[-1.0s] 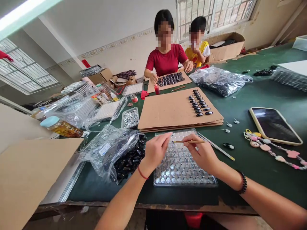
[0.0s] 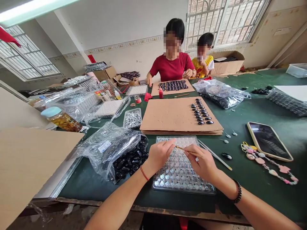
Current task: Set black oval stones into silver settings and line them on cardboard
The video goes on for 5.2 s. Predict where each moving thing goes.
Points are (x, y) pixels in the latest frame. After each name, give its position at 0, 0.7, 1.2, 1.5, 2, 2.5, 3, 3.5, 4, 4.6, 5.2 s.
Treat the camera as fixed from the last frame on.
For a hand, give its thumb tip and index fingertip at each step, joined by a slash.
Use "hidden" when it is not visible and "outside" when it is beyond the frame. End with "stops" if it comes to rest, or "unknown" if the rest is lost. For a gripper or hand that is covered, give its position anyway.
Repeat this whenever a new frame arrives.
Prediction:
wooden pick-up stick: (189, 151) (199, 148) (192, 154) (193, 155) (195, 156) (193, 155) (194, 142) (199, 138) (207, 131) (206, 133) (206, 134)
black oval stone: hidden (166, 147) (173, 150) (174, 150) (175, 152) (173, 153) (173, 144) (181, 101) (187, 101) (193, 102) (193, 103)
left hand: (174, 147)/(176, 142) (174, 146)/(173, 149) (180, 154)/(179, 148) (180, 154)/(180, 149) (181, 154)/(181, 149) (180, 155)/(181, 153) (174, 141)/(177, 142) (183, 99)/(185, 99) (192, 98)/(190, 98) (194, 101)/(191, 102) (195, 101)/(194, 101)
right hand: (187, 153)/(184, 153) (197, 149)/(192, 148) (191, 155)/(186, 155) (191, 155)/(186, 155) (186, 156)/(183, 156) (183, 155)/(181, 157) (192, 139)/(190, 144) (197, 134)/(194, 139) (206, 127)/(203, 133) (204, 128)/(200, 135) (205, 128)/(200, 135)

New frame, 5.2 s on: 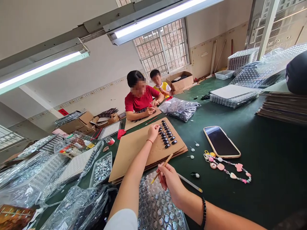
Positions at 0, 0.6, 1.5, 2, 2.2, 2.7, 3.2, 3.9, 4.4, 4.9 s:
wooden pick-up stick: (162, 169) (161, 170) (152, 200) (154, 190) (150, 182) (152, 188) (150, 202) (152, 186) (158, 174) (158, 178)
black oval stone: hidden (139, 134) (127, 199) (127, 199) (127, 198) (130, 205) (130, 205) (130, 204) (107, 171) (140, 202)
left hand: (160, 127)/(160, 127) (144, 129)/(144, 129) (133, 197)/(134, 195) (131, 196)/(135, 195) (132, 195)/(135, 193) (137, 200)/(140, 199) (140, 200)/(143, 203) (138, 199)/(142, 194) (116, 166)/(116, 162) (148, 199)/(148, 200)
right hand: (158, 164)/(158, 172) (158, 167)/(158, 175) (145, 204)/(147, 204) (148, 193)/(147, 195) (147, 186)/(145, 185) (147, 192)/(146, 191) (144, 206)/(144, 205) (147, 186)/(147, 191) (155, 171)/(155, 177) (154, 178)/(155, 182)

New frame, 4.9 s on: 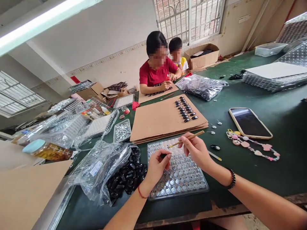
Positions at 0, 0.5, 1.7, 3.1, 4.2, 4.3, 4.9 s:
wooden pick-up stick: (187, 139) (185, 145) (186, 154) (180, 146) (188, 148) (190, 153) (195, 140)
black oval stone: (163, 156) (168, 159) (167, 157) (162, 156) (175, 97) (176, 97) (176, 102)
left hand: (171, 155)/(170, 156) (174, 161)/(173, 157) (173, 160)/(172, 152) (167, 153)/(169, 154) (177, 95)/(175, 96) (176, 95)/(175, 96) (169, 94)/(169, 95)
right hand: (183, 139)/(181, 142) (180, 144)/(178, 148) (179, 155)/(175, 156) (178, 146)/(175, 152) (184, 148)/(183, 150) (183, 150)/(184, 151) (190, 141)/(188, 145)

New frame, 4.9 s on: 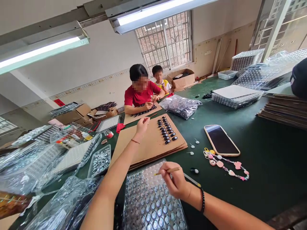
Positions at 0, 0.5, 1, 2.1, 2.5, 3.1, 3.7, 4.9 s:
wooden pick-up stick: (168, 171) (167, 168) (153, 185) (157, 189) (161, 185) (160, 180) (162, 178) (159, 180)
black oval stone: hidden (127, 178) (130, 187) (132, 195) (134, 201) (139, 191) hidden hidden
left hand: (149, 118)/(150, 118) (131, 181)/(133, 178) (134, 186)/(137, 184) (137, 189)/(142, 198) (141, 194)/(144, 205) (143, 196)/(142, 184) (136, 181)/(135, 177) (118, 191)/(117, 191)
right hand: (163, 173)/(162, 178) (163, 168)/(160, 173) (150, 187)/(146, 187) (151, 192)/(148, 192) (154, 187)/(154, 191) (152, 181)/(154, 187) (155, 179)/(157, 186) (154, 181)/(157, 186)

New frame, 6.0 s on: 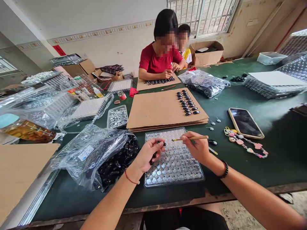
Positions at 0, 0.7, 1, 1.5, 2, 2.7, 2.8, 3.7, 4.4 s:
wooden pick-up stick: (191, 139) (195, 145) (191, 149) (187, 153) (187, 156) (191, 130) (190, 131) (183, 142) (187, 136)
black oval stone: (162, 144) (162, 148) (165, 149) (166, 150) (167, 149) (165, 134) (168, 125) (184, 114) (181, 114)
left hand: (164, 143)/(164, 142) (170, 148)/(169, 148) (172, 151)/(170, 147) (173, 153)/(172, 147) (172, 152)/(173, 147) (165, 129)/(166, 128) (169, 121)/(169, 120) (184, 113)/(183, 114) (130, 128)/(129, 128)
right hand: (184, 137)/(183, 142) (187, 143)/(184, 148) (182, 148)/(181, 152) (177, 151)/(177, 156) (175, 154)/(177, 158) (191, 124)/(184, 131) (189, 125)/(183, 134) (181, 135)/(176, 145) (184, 130)/(181, 138)

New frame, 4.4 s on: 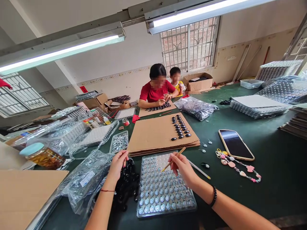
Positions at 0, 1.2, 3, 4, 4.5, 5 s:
wooden pick-up stick: (174, 159) (176, 156) (170, 163) (177, 165) (176, 170) (176, 177)
black oval stone: hidden (140, 171) (150, 170) (156, 171) (159, 174) (161, 176)
left hand: (128, 153)/(128, 153) (140, 176)/(139, 162) (155, 171)/(154, 168) (162, 173)/(162, 168) (164, 177)/(165, 171) (165, 179)/(167, 172)
right hand: (171, 154)/(169, 162) (172, 154)/(172, 160) (167, 161)/(166, 167) (171, 163)/(170, 169) (169, 172)/(167, 175) (168, 177)/(166, 181)

